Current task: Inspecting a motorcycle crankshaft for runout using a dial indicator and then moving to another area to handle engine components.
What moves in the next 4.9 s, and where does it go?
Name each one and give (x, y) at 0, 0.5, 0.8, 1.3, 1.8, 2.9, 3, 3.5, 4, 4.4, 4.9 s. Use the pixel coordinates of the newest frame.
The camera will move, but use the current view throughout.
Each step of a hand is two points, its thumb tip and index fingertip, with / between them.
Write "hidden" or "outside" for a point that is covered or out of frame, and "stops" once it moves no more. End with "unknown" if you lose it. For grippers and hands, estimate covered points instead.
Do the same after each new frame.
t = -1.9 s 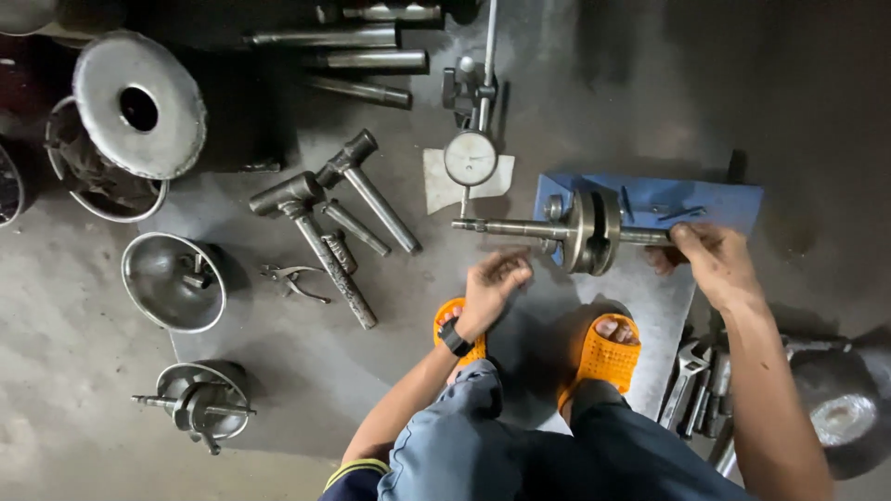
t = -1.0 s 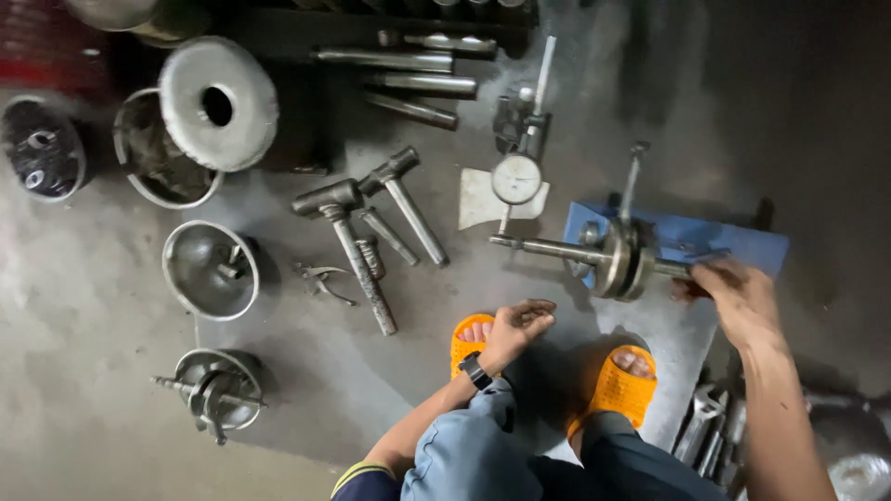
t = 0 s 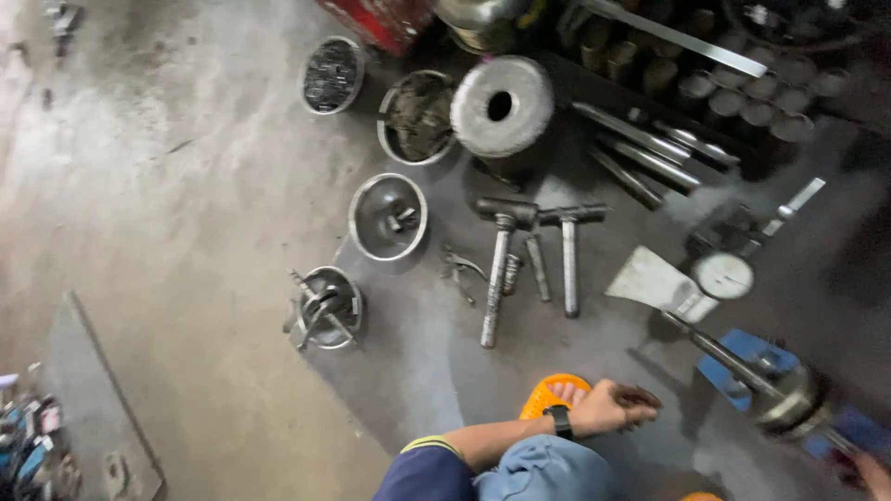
steel crankshaft with connecting rod: (788, 401) (778, 411) (785, 408) (776, 411) (775, 411) (784, 414) (787, 411) (775, 428) (787, 413) (778, 418) (774, 421)
left hand: (654, 412)/(657, 408) (656, 412)/(660, 409) (660, 413)/(663, 409) (660, 412)/(663, 408) (660, 411)/(664, 408) (688, 232)/(728, 197) (695, 237)/(728, 195) (694, 243)/(726, 198) (695, 244)/(726, 197) (703, 244)/(728, 198) (637, 355)/(639, 348)
right hand: (840, 443)/(838, 426) (833, 468)/(873, 454) (856, 476)/(887, 431) (849, 476)/(868, 461) outside/(884, 473) (854, 480)/(874, 446) (878, 468)/(875, 443) (870, 486)/(862, 477) outside/(890, 444) (854, 477)/(866, 461) (890, 472)/(861, 488)

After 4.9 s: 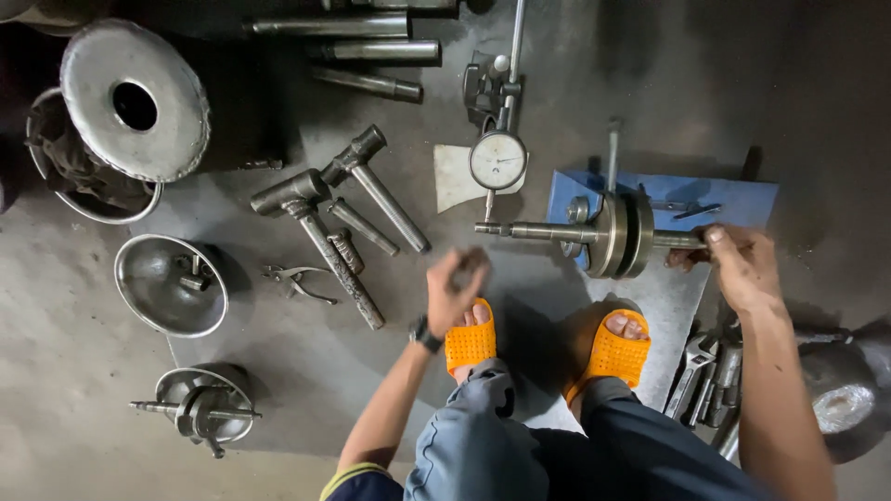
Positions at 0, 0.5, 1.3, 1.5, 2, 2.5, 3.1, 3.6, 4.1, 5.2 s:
steel crankshaft with connecting rod: (620, 235) (620, 237) (616, 237) (615, 234) (756, 358) (859, 377) outside outside (698, 293) (626, 242)
left hand: (485, 267)/(482, 260) (516, 307)/(516, 294) (531, 255)/(527, 240) (537, 234)/(540, 245) (651, 304)/(684, 298) outside (661, 246)/(693, 220) (834, 363)/(820, 345) (606, 303)/(610, 284) (555, 252)/(559, 228)
right hand: (709, 225)/(698, 248) (697, 255)/(692, 224) (690, 238)/(681, 223) (676, 237)/(687, 226) (868, 419)/(831, 257) (804, 361)/outside outside (869, 414)/outside (760, 318)/(761, 284) (672, 268)/(683, 219)

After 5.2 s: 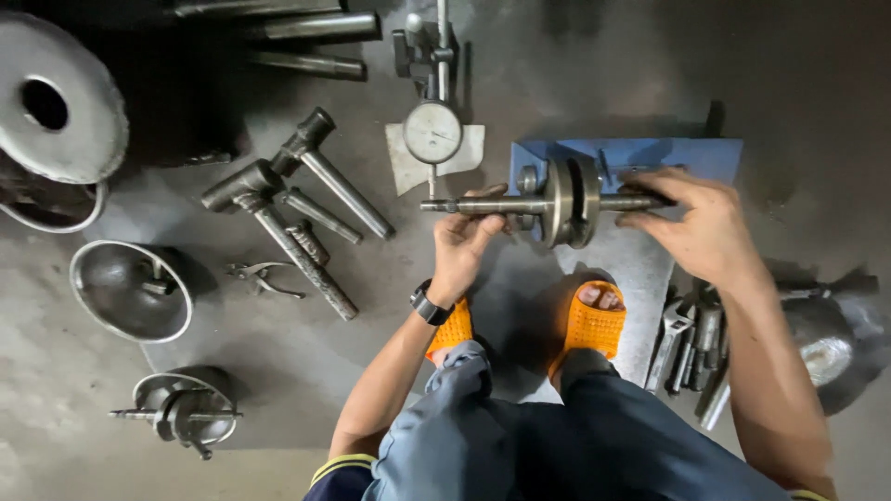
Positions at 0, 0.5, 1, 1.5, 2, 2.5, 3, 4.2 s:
steel crankshaft with connecting rod: (571, 202) (574, 203) (572, 203) (573, 203) (573, 206) (572, 206) (574, 210) (571, 328)
left hand: (500, 218)/(504, 193) (512, 278)/(518, 258) (512, 278)/(520, 261) (511, 276)/(520, 262) (511, 277)/(519, 261) (510, 277)/(519, 263) (497, 266)/(500, 258) (532, 227)/(557, 235)
right hand: (620, 226)/(627, 174) (657, 187)/(639, 212) (639, 222)/(643, 198) (646, 207)/(642, 204) (642, 223)/(646, 195) (655, 185)/(644, 158) (572, 211)/(595, 142) (592, 399)/(600, 373)

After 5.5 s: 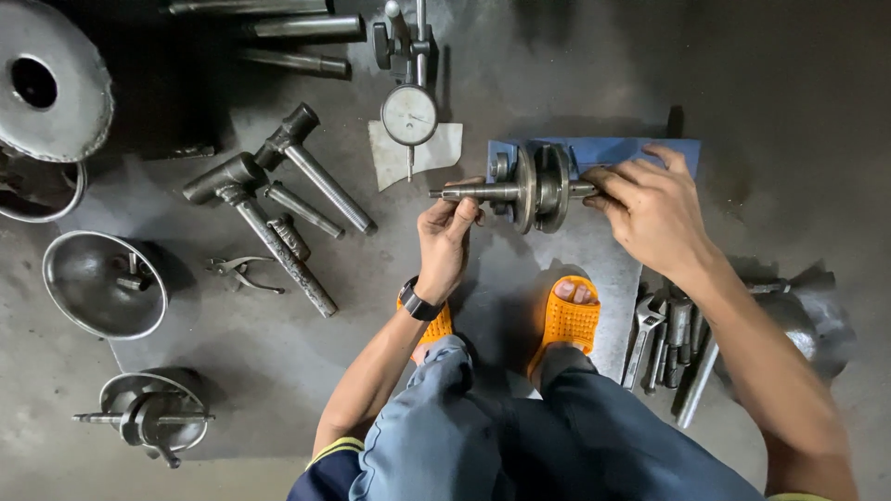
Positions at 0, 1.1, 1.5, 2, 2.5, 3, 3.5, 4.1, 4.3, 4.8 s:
steel crankshaft with connecting rod: (542, 188) (540, 200) (538, 199) (536, 197) (536, 200) stops
dial indicator on magnetic stand: (408, 81) (408, 81) (408, 81) (407, 78) (454, 80) (466, 84) stops
left hand: (474, 198)/(483, 203) (477, 254)/(486, 247) (456, 237)/(462, 230) (425, 78)/(393, 18) (433, 76)/(427, 8) (450, 85)/(431, 13) (447, 84)/(435, 18) stops
right hand: (586, 196)/(589, 182) (637, 203)/(637, 188) (644, 195)/(636, 184) (636, 209)/(637, 177) (651, 189)/(641, 187) (650, 185)/(638, 188) (636, 191)/(640, 189) (639, 196)/(646, 190) (639, 196)/(645, 191) (636, 209)/(638, 190)

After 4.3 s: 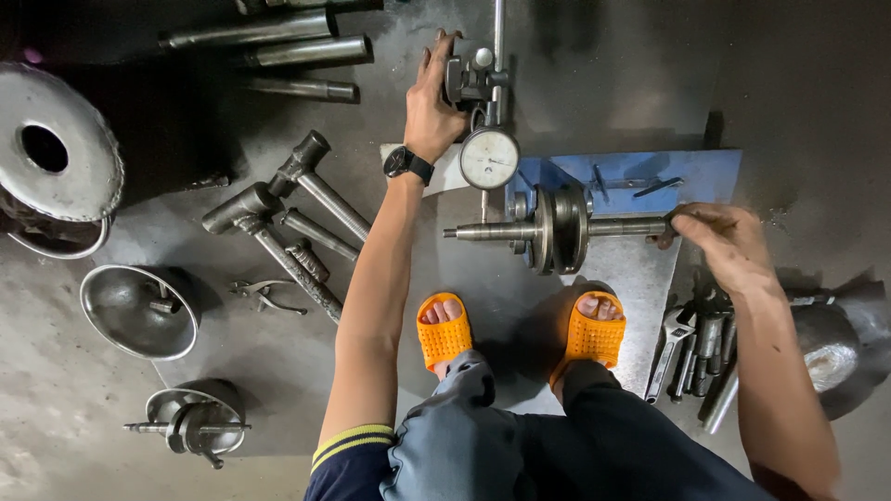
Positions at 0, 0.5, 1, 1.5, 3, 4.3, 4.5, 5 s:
right hand: (673, 223)/(680, 213) (670, 237)/(672, 216) (667, 244)/(672, 210) (686, 215)/(684, 207) (672, 235)/(674, 215) stops

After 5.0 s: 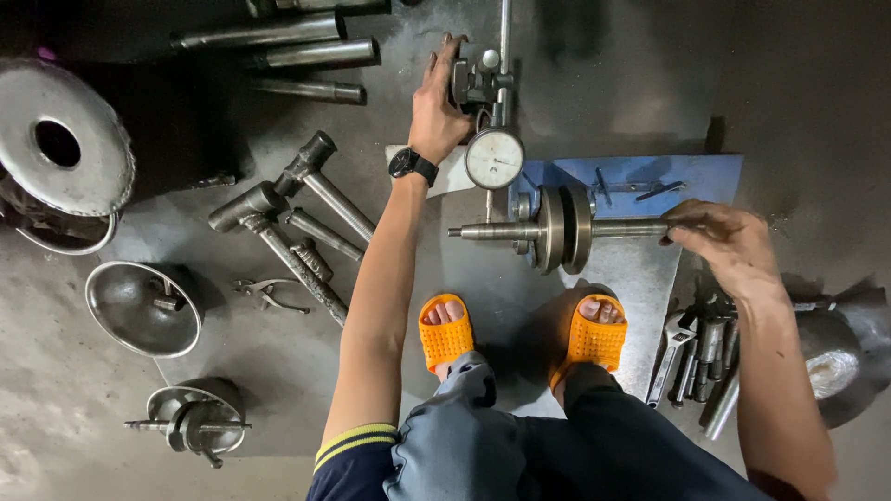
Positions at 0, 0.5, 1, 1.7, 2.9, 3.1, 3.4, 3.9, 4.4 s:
dial indicator on magnetic stand: (491, 120) (492, 120) (493, 120) (492, 120) (493, 121) (491, 121) (491, 122) (476, 92) (476, 92)
left hand: (470, 105)/(453, 39) (473, 104)/(456, 39) (473, 104)/(455, 40) (472, 104)/(459, 39) (475, 103)/(459, 40) (473, 104)/(457, 41) (472, 107)/(456, 42) (461, 166)/(436, 137) (499, 245)/(497, 250)
right hand: (672, 239)/(675, 220) (676, 234)/(678, 218) (678, 237)/(675, 214) (669, 246)/(674, 214) (674, 241)/(676, 220) (669, 245)/(672, 217) (665, 253)/(674, 210) (624, 253)/(635, 195) (605, 252)/(625, 242)

